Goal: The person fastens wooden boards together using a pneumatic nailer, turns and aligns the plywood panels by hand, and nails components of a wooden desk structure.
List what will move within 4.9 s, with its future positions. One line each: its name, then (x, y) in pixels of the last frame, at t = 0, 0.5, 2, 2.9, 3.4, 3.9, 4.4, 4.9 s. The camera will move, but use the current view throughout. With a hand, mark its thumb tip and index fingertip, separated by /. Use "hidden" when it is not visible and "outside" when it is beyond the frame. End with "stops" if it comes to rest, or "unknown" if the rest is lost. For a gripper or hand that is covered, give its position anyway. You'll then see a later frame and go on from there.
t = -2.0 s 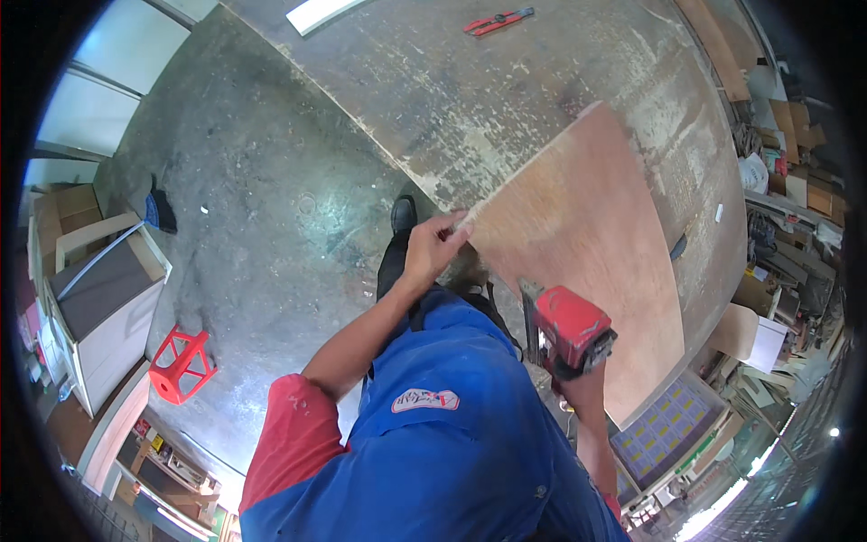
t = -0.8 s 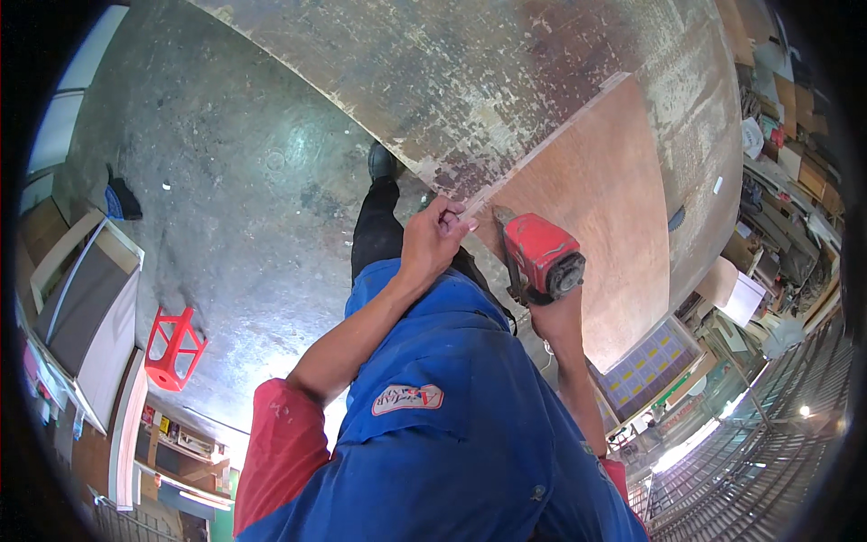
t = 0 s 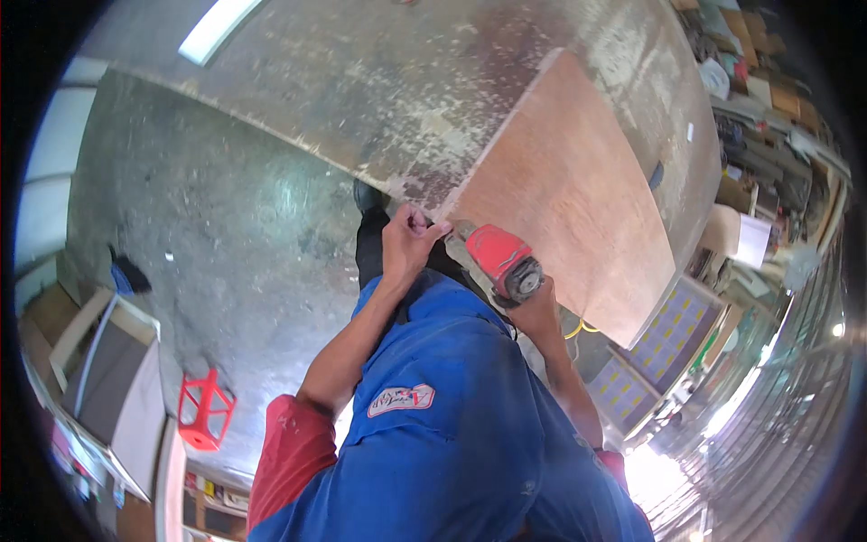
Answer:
red pneumatic nailer: (499, 262) (536, 344) (518, 318) (521, 320) (554, 339) (551, 338) (564, 339) (581, 318)
long plywood panel: (569, 196) (578, 226) stops
yellow coiled air hose: (580, 328) (594, 381) (548, 347) (550, 350) (596, 367) (601, 363) (606, 362) (614, 354)
left hand: (444, 221)/(421, 226) (500, 249)/(519, 233) (544, 282)/(574, 274) (545, 283)/(573, 275) (551, 292)/(578, 280) (555, 298)/(577, 284) (554, 298)/(577, 283) (556, 300)/(584, 274)
right hand: (495, 288)/(506, 269) (533, 353)/(545, 342) (512, 329)/(523, 317) (513, 332)/(528, 319) (552, 353)/(562, 339) (553, 350)/(559, 338) (562, 350)/(570, 339) (578, 333)/(579, 333)

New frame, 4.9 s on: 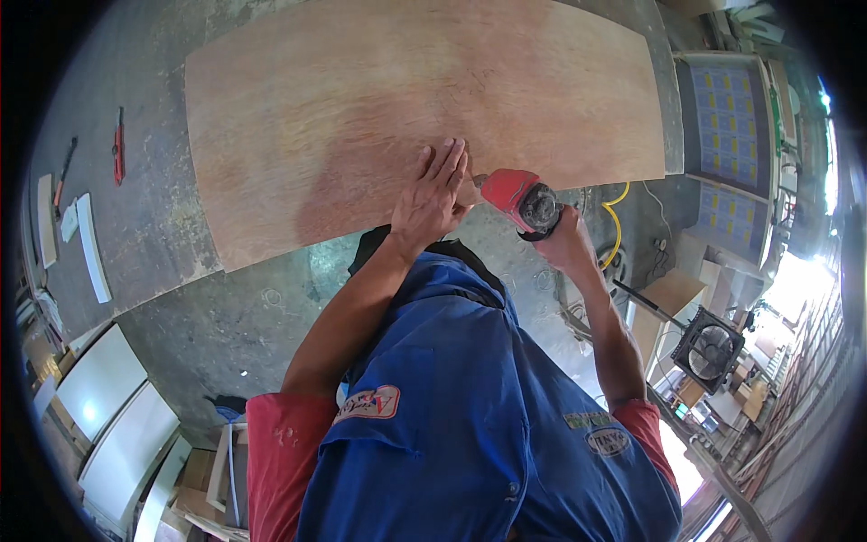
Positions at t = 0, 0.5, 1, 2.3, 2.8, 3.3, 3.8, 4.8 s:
red pneumatic nailer: (519, 201) (517, 205) (560, 259) (683, 198) (656, 106) (658, 114) (664, 113) (675, 123)
long plywood panel: (420, 108) (420, 108) (420, 108) (585, 93) (632, 103) (626, 98) (613, 97) (583, 93)
yellow coiled air hose: (612, 214) (619, 221) (603, 238) (681, 159) (676, 109) (681, 111) (684, 101) (690, 102)
left hand: (468, 203)/(466, 148) (469, 205)/(466, 147) (475, 191)/(491, 147) (632, 168)/(638, 162) (629, 162)/(632, 139) (617, 167)/(636, 147) (617, 162)/(619, 139) (620, 176)/(604, 166)
right hand: (525, 224)/(538, 219) (524, 230)/(537, 224) (550, 278)/(565, 251) (672, 212)/(675, 206) (647, 106)/(654, 95) (651, 116)/(651, 112) (658, 129)/(660, 105) (618, 150)/(607, 130)

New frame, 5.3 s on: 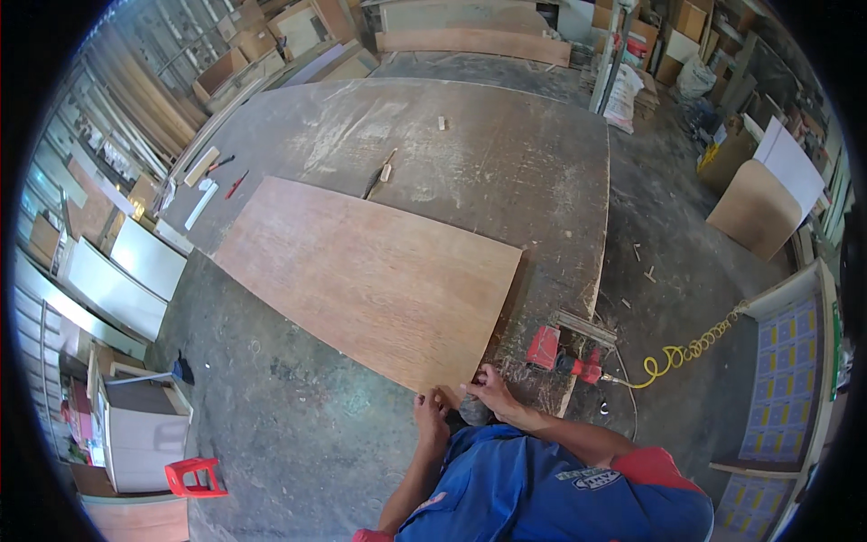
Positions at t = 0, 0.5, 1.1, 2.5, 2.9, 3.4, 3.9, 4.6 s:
red pneumatic nailer: (562, 348) (562, 348) (562, 348) (578, 350) (475, 394) (468, 391) (465, 390) (481, 378)
long plywood panel: (373, 278) (364, 295) (386, 320) (389, 329) stops
yellow coiled air hose: (677, 355) (677, 355) (677, 355) (688, 371) (632, 390) (640, 383) stops
left hand: (434, 385)/(428, 379) (420, 392)/(428, 379) (423, 401)/(440, 379) (423, 406)/(437, 381) (428, 403)/(442, 382) stops
right hand: (464, 380)/(473, 363) (470, 405)/(456, 378) (469, 394)/(453, 377) (585, 372)/(578, 358) (483, 414)/(474, 401) (478, 411)/(467, 400) (477, 409)/(468, 402) (494, 401)/(483, 389)

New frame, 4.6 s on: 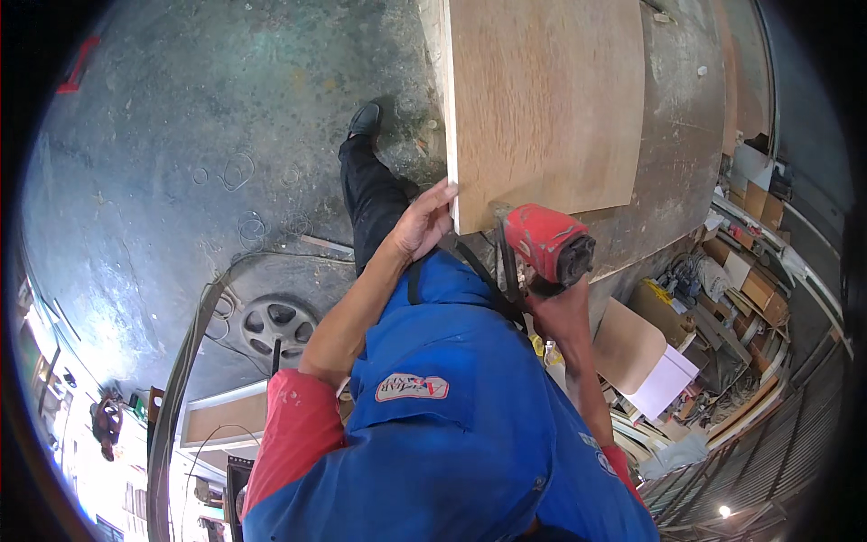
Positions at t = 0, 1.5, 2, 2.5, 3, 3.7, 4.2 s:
red pneumatic nailer: (545, 248) (560, 275) (541, 316) (489, 328) (524, 397) (512, 431) (529, 393)
long plywood panel: (545, 95) (557, 50) (555, 12) outside (627, 131) hidden hidden
yellow coiled air hose: (545, 348) (590, 387) (571, 398) (547, 396) (570, 460) (573, 438) (583, 390)
left hand: (453, 183)/(473, 171) (459, 126)/(444, 88) (439, 41)/(423, 14) outside (555, 227)/(556, 215) (534, 288)/(534, 286) (598, 312)/(598, 310)
right hand: (530, 279)/(531, 254) (541, 292)/(547, 284) (521, 320)/(529, 314) (478, 340)/(482, 340) (492, 393)/(520, 392) (511, 426)/(510, 422) (522, 397)/(523, 394)

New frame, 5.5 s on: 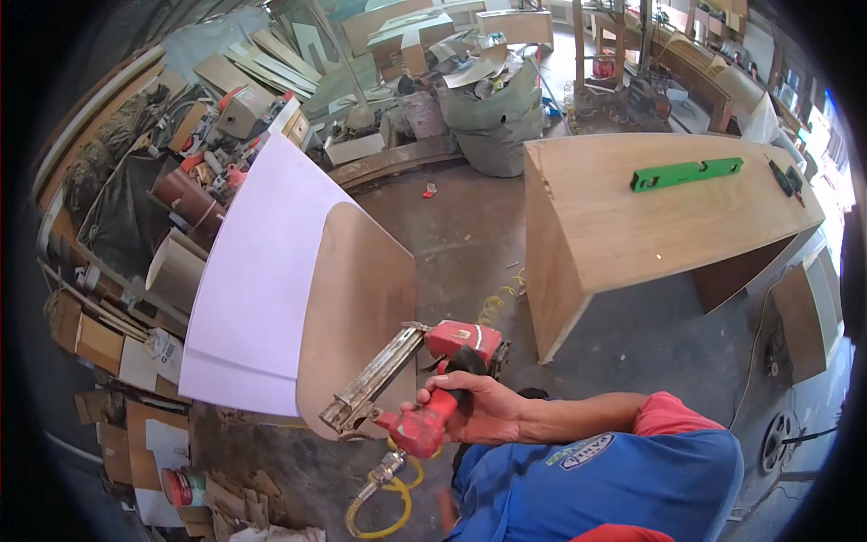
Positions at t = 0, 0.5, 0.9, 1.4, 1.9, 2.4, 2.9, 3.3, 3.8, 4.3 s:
red pneumatic nailer: (427, 375) (396, 216) (447, 133) (522, 101) (568, 106) (613, 86) (629, 84) (605, 76) (615, 78) (631, 85)
yellow coiled air hose: (382, 504) (328, 325) (353, 175) (458, 159) (538, 93) (605, 76) (602, 69) (611, 79) (616, 90) (612, 78)
left hand: (448, 463)/(452, 460) (392, 258)/(401, 248) (335, 158)/(332, 156) (439, 144)/(441, 143) (529, 91)/(533, 90) (599, 87)/(602, 85) (623, 83)/(620, 87) (605, 76)/(602, 78) (620, 77)/(620, 77) (640, 83)/(639, 85)
right hand: (442, 373)/(437, 378) (410, 215)/(404, 220) (431, 137)/(430, 141) (517, 100)/(517, 103) (568, 102)/(564, 105) (607, 82)/(604, 85) (631, 80)/(630, 87) (651, 97)/(653, 101) (652, 119)/(656, 118) (650, 108)/(650, 111)

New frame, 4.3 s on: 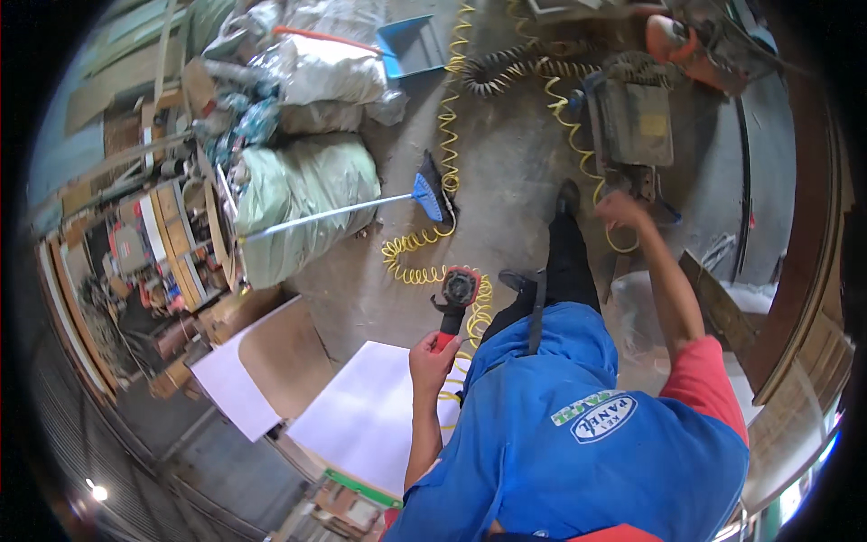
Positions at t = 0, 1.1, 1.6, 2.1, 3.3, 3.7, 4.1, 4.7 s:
red pneumatic nailer: (455, 298) (293, 509) hidden (544, 404) (615, 199) (640, 83) (641, 76) (650, 98)
yellow coiled air hose: (406, 264) (415, 400) (428, 422) (447, 460) (496, 341) (507, 305) (509, 275) (325, 309)
left hand: (458, 334)/(453, 337) (458, 270)/(457, 272) (504, 311)/(515, 292) (414, 452)/(423, 441) (502, 400)/(502, 391) (502, 429)/(504, 423) (500, 437)/(503, 431) (522, 396)/(521, 389)
right hand: (594, 215)/(593, 212) outside unknown

